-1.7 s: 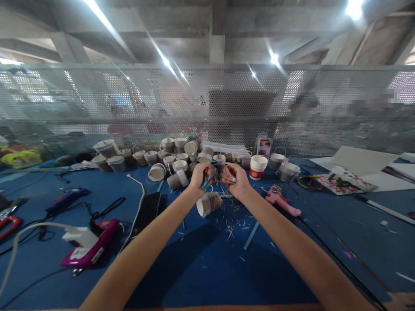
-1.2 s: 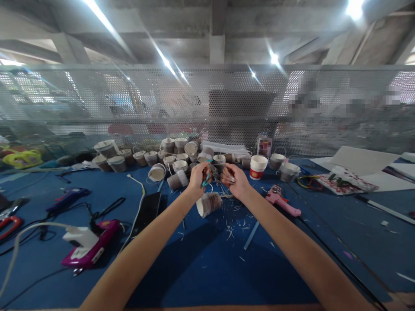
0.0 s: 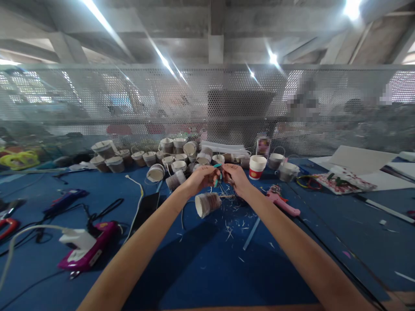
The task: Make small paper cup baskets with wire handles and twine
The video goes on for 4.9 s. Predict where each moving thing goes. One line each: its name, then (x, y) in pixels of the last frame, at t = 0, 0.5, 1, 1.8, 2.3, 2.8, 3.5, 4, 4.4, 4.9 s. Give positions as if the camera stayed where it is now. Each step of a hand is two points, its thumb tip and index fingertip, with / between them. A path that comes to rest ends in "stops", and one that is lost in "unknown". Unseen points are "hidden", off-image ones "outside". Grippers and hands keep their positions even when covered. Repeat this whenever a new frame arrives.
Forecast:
left hand: (217, 168)/(218, 175) (216, 169)/(214, 174) (219, 169)/(215, 174) (211, 164)/(206, 172) (213, 164)/(205, 175) (214, 168)/(215, 173) (214, 175)/(216, 169) (214, 168)/(212, 172) (212, 167)/(207, 172) (212, 165)/(208, 172)
right hand: (221, 164)/(224, 173) (220, 163)/(225, 173) (220, 165)/(225, 174) (226, 157)/(224, 171) (220, 162)/(228, 175) stops

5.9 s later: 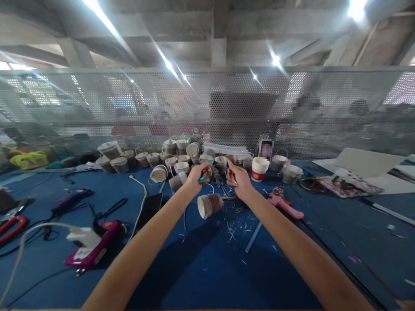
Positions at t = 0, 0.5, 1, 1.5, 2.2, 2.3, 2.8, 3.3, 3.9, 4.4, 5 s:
twine-wrapped paper cup basket: (210, 206) (210, 206) (210, 206) (210, 206) (210, 206) (210, 206) (210, 206) (210, 206) (209, 202) (215, 194) (214, 193)
tangled bundle of twine: (217, 175) (219, 175) (217, 175) (216, 176) (215, 177) (215, 177) hidden hidden (206, 172) stops
right hand: (228, 161)/(230, 173) (231, 160)/(235, 172) (227, 161)/(232, 173) (235, 158)/(234, 176) (245, 159)/(237, 177) (242, 158)/(235, 177) (228, 169)/(228, 165) (229, 164)/(230, 174) (244, 158)/(243, 176) (268, 170)/(262, 190) (242, 182)/(246, 200)

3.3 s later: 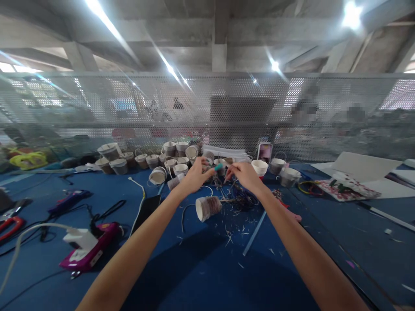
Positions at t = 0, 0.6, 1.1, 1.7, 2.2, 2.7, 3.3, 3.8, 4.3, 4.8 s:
twine-wrapped paper cup basket: (208, 208) (207, 205) (213, 196) (212, 196) (213, 198) (218, 199) stops
left hand: (212, 173)/(209, 168) (210, 214)/(202, 194) (221, 206)/(213, 185) (219, 205)/(209, 186) (219, 205)/(212, 186) (221, 209)/(221, 190) (219, 205)/(215, 186) (219, 207)/(217, 186) stops
right hand: (226, 167)/(228, 177) (242, 162)/(240, 179) (265, 173)/(259, 193) (240, 185)/(244, 203) (233, 187)/(238, 207) (232, 191)/(232, 212) (228, 200)/(227, 205) (226, 203)/(231, 213) (221, 209)/(223, 213) (226, 205)/(224, 208)

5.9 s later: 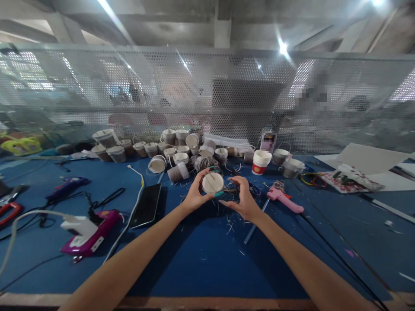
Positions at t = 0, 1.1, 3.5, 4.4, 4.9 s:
twine-wrapped paper cup basket: (213, 184) (219, 192) (201, 177) (208, 189) (215, 192)
pink hot glue gun: (282, 197) (282, 197) (278, 195) (256, 187) (249, 198)
left hand: (217, 195)/(210, 170) (223, 206)/(222, 177) (209, 182)/(198, 166) (209, 205)/(213, 178) (216, 209)/(219, 182)
right hand: (226, 204)/(231, 181) (229, 199)/(224, 181) (282, 207)/(281, 196) (254, 188)/(250, 199) (246, 199)/(246, 209)

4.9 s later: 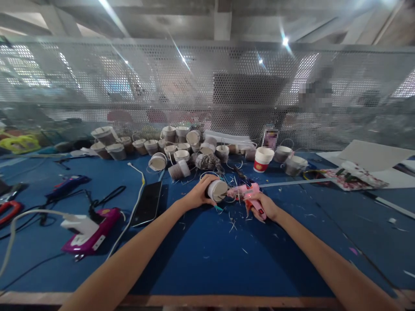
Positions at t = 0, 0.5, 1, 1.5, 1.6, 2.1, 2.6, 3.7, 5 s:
twine-wrapped paper cup basket: (217, 190) (217, 190) (217, 190) (217, 190) (217, 190) (216, 191) (216, 190) (212, 183) (216, 187)
pink hot glue gun: (251, 196) (250, 196) (250, 195) (250, 195) (250, 196) (250, 196) (251, 197) hidden (283, 198)
left hand: (218, 207)/(221, 180) (218, 206)/(220, 180) (218, 206)/(220, 179) (218, 206)/(220, 180) (218, 206)/(220, 180) (217, 207)/(219, 179) (217, 207)/(219, 179) (216, 198)/(212, 172) (219, 203)/(218, 177)

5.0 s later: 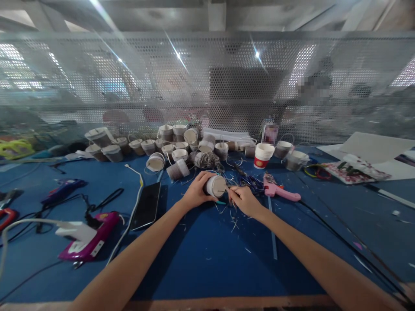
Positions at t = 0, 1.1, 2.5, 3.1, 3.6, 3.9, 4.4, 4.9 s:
twine-wrapped paper cup basket: (216, 186) (216, 186) (233, 182) (245, 183) (240, 174) (233, 164) (221, 157) (208, 155)
twine-wrapped paper cup basket: (178, 170) (178, 170) (178, 170) (176, 164) (178, 148) (178, 144) (174, 172) (170, 175)
left hand: (219, 202)/(218, 176) (219, 203)/(218, 176) (220, 188)/(225, 176) (176, 173)/(177, 152) (182, 160)/(180, 134) (181, 159)/(179, 131) (180, 179)/(187, 161) (215, 163)/(208, 149)
right hand: (228, 190)/(233, 204) (227, 193)/(232, 205) (228, 191)/(233, 176) (244, 180)/(239, 177) (237, 179)/(237, 164) (230, 168)/(245, 149) (219, 167)/(247, 134) (215, 169)/(215, 147)

